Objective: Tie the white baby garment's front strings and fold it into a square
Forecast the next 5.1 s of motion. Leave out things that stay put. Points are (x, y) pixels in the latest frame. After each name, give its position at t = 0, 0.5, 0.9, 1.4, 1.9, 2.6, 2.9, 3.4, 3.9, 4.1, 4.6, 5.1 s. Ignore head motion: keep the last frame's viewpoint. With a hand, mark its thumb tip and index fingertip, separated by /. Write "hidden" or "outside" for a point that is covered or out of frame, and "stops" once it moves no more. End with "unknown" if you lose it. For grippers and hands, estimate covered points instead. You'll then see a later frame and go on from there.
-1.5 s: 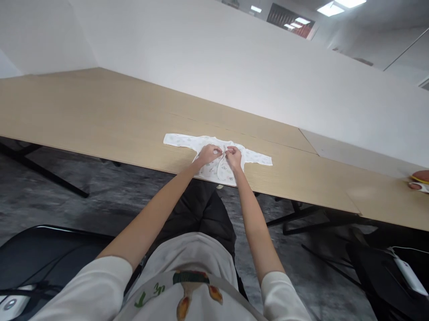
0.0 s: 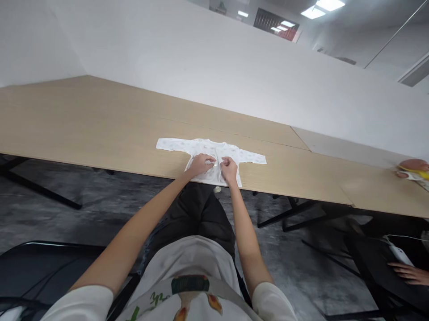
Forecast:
left hand: (213, 164)/(215, 162) (209, 162)/(212, 161) (209, 162)/(213, 163) (214, 149)/(215, 147) (216, 149)/(217, 149) (214, 147)/(216, 147) (214, 146)/(216, 146) (213, 149)/(217, 147) (212, 149)/(215, 147) (211, 150)/(214, 149) (211, 150)/(212, 151) (213, 155)/(215, 155)
right hand: (222, 164)/(221, 159) (222, 153)/(224, 154) (216, 149)/(217, 150) (221, 149)/(219, 149) (221, 151)/(218, 149) (219, 148)/(216, 149) (217, 149)/(215, 149) (218, 149)/(216, 149) (221, 149)/(218, 149) (221, 150)/(217, 149) (220, 151)/(215, 151) (214, 152)/(215, 155)

